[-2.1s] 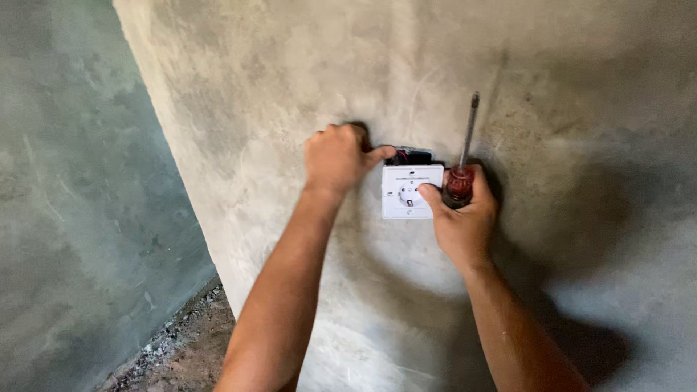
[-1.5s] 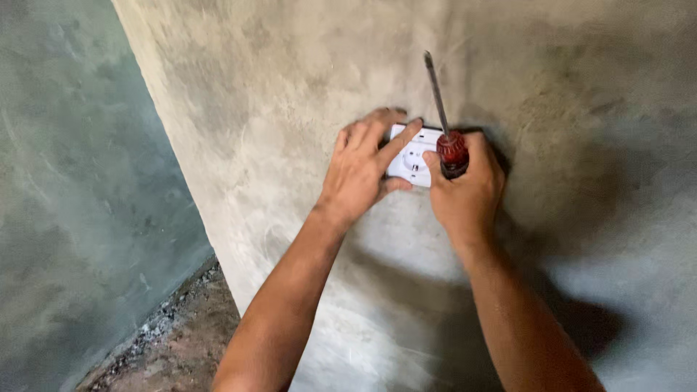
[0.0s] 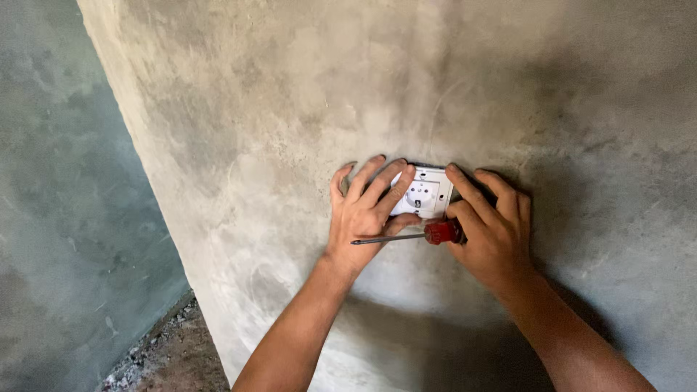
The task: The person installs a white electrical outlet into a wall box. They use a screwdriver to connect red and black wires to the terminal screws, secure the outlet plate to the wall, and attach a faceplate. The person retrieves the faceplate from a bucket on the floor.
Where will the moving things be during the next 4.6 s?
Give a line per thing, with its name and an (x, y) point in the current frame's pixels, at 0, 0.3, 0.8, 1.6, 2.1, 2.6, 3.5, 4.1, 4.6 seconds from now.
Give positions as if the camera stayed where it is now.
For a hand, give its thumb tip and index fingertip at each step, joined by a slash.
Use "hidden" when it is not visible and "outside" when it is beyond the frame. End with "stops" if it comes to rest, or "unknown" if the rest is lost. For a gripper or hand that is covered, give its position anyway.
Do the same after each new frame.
white electrical outlet: (419, 194) (421, 193) (420, 196) (418, 194) (420, 195) (413, 193) (429, 190) (428, 197) (433, 180)
red and black handled screwdriver: (427, 234) (429, 235) (435, 237) (433, 233) (440, 241) (513, 208) (432, 254) (436, 262) (439, 234)
left hand: (417, 224)/(411, 170) (417, 224)/(414, 169) (401, 219)/(413, 171) (398, 223)/(411, 169) (400, 230)/(410, 165) (394, 217)/(402, 163) (406, 216)/(411, 162) (407, 217)/(412, 166) (409, 207)/(425, 151)
right hand: (444, 227)/(456, 219) (442, 224)/(456, 218) (447, 232)/(457, 217) (441, 225)/(457, 216) (441, 226)/(464, 217) (470, 210)/(497, 196) (450, 220)/(464, 218) (451, 228)/(466, 220) (458, 209)/(468, 205)

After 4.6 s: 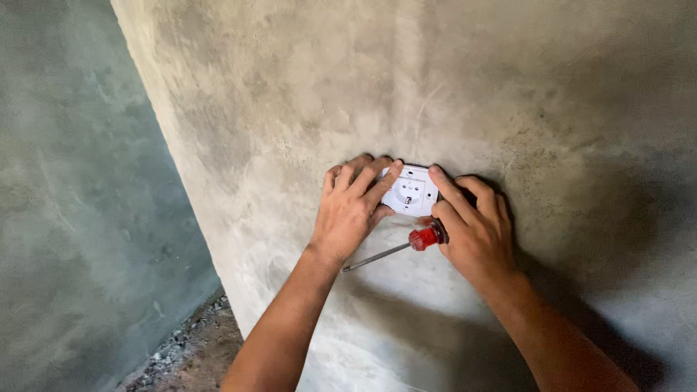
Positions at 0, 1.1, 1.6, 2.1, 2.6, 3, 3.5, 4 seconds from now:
white electrical outlet: (409, 191) (394, 191) (384, 198) stops
red and black handled screwdriver: (414, 242) (412, 244) (417, 293) outside outside outside outside outside
left hand: (389, 215)/(400, 164) (384, 216)/(392, 165) (341, 257)/(315, 206) outside outside outside outside outside
right hand: (434, 219)/(441, 215) (422, 224)/(437, 223) (401, 275)/(431, 270) outside outside outside outside outside

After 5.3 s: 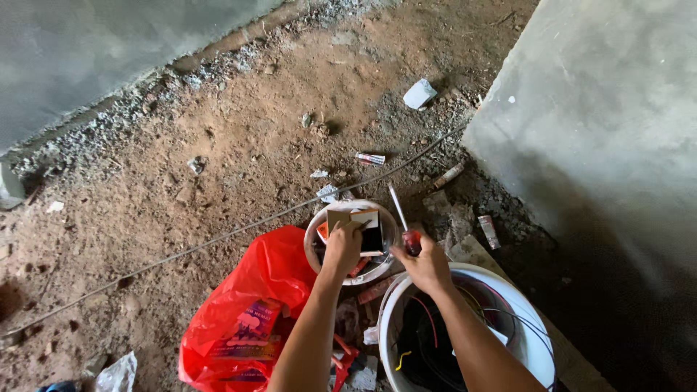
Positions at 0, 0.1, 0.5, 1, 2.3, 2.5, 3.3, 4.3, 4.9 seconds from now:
red and black handled screwdriver: (407, 232) (418, 221) (547, 213) outside hidden hidden hidden hidden hidden
left hand: (357, 228)/(360, 225) (372, 229)/(379, 221) (508, 235)/(522, 225) outside unknown
right hand: (391, 247)/(406, 241) (396, 235)/(411, 236) (512, 238)/(537, 240) outside unknown

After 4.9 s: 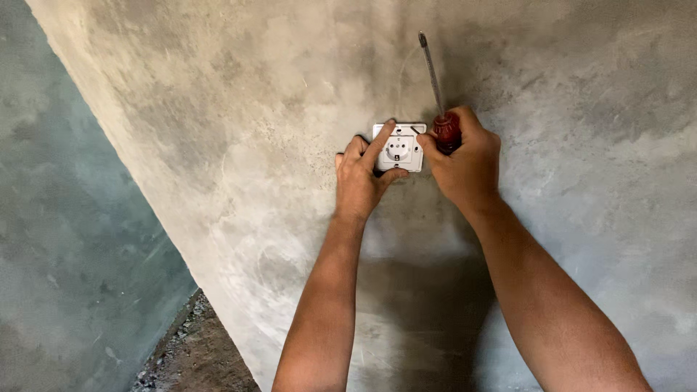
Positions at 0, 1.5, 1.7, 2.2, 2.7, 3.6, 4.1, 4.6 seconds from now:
red and black handled screwdriver: (443, 118) (394, 135) (391, 135) (388, 146) (390, 138) (440, 156) (434, 192) (405, 187)
small black screw: (416, 131) hidden hidden hidden hidden (393, 130) (390, 146) (376, 147)
left hand: (407, 180)/(392, 125) (406, 174)/(394, 125) (404, 172)/(393, 125) (407, 174)/(392, 135) (405, 175)/(392, 130) (401, 174)/(384, 119) (390, 153)/(385, 139) (386, 142)/(385, 132)
right hand: (421, 137)/(438, 126) (397, 144)/(407, 133) (394, 139)/(404, 132) (394, 152)/(391, 128) (395, 147)/(395, 130) (451, 197)/(456, 141) (459, 232)/(458, 194) (432, 226)/(429, 198)

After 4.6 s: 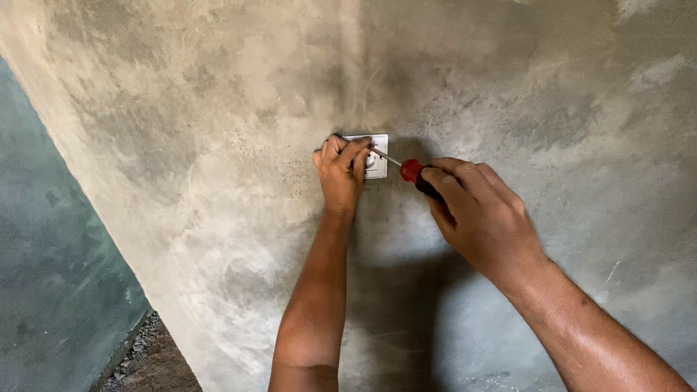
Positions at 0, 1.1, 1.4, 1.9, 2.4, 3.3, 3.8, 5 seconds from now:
red and black handled screwdriver: (405, 168) (397, 169) (393, 166) (375, 155) (376, 164) (381, 175) (381, 159) (376, 162)
small black screw: (369, 147) (369, 148) (370, 148) (362, 137) (360, 141) stops
left hand: (369, 149)/(368, 140) (369, 150)/(367, 141) (370, 150)/(367, 141) (373, 158)/(344, 125) (379, 166)/(346, 129) (385, 167)/(346, 130) stops
right hand: (427, 198)/(426, 172) (424, 202)/(408, 184) (417, 198)/(399, 184) (380, 185)/(375, 167) (398, 197)/(379, 182) (401, 198)/(392, 195) (386, 191)/(382, 167) (396, 201)/(390, 179)

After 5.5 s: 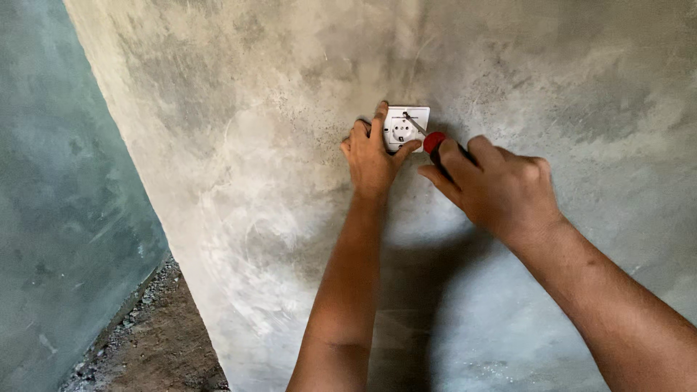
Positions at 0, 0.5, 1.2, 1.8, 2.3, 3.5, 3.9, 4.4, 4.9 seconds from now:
red and black handled screwdriver: (429, 138) (422, 138) (431, 137) (427, 132) (431, 130) (437, 129) (438, 123) (436, 131) (435, 122)
right hand: (426, 174)/(446, 151) (432, 171)/(448, 144) (444, 168)/(441, 155) (443, 160)/(433, 137) (432, 156)/(454, 122) (441, 153)/(467, 130) (451, 154)/(465, 121) (444, 145)/(460, 130) (450, 149)/(446, 123)

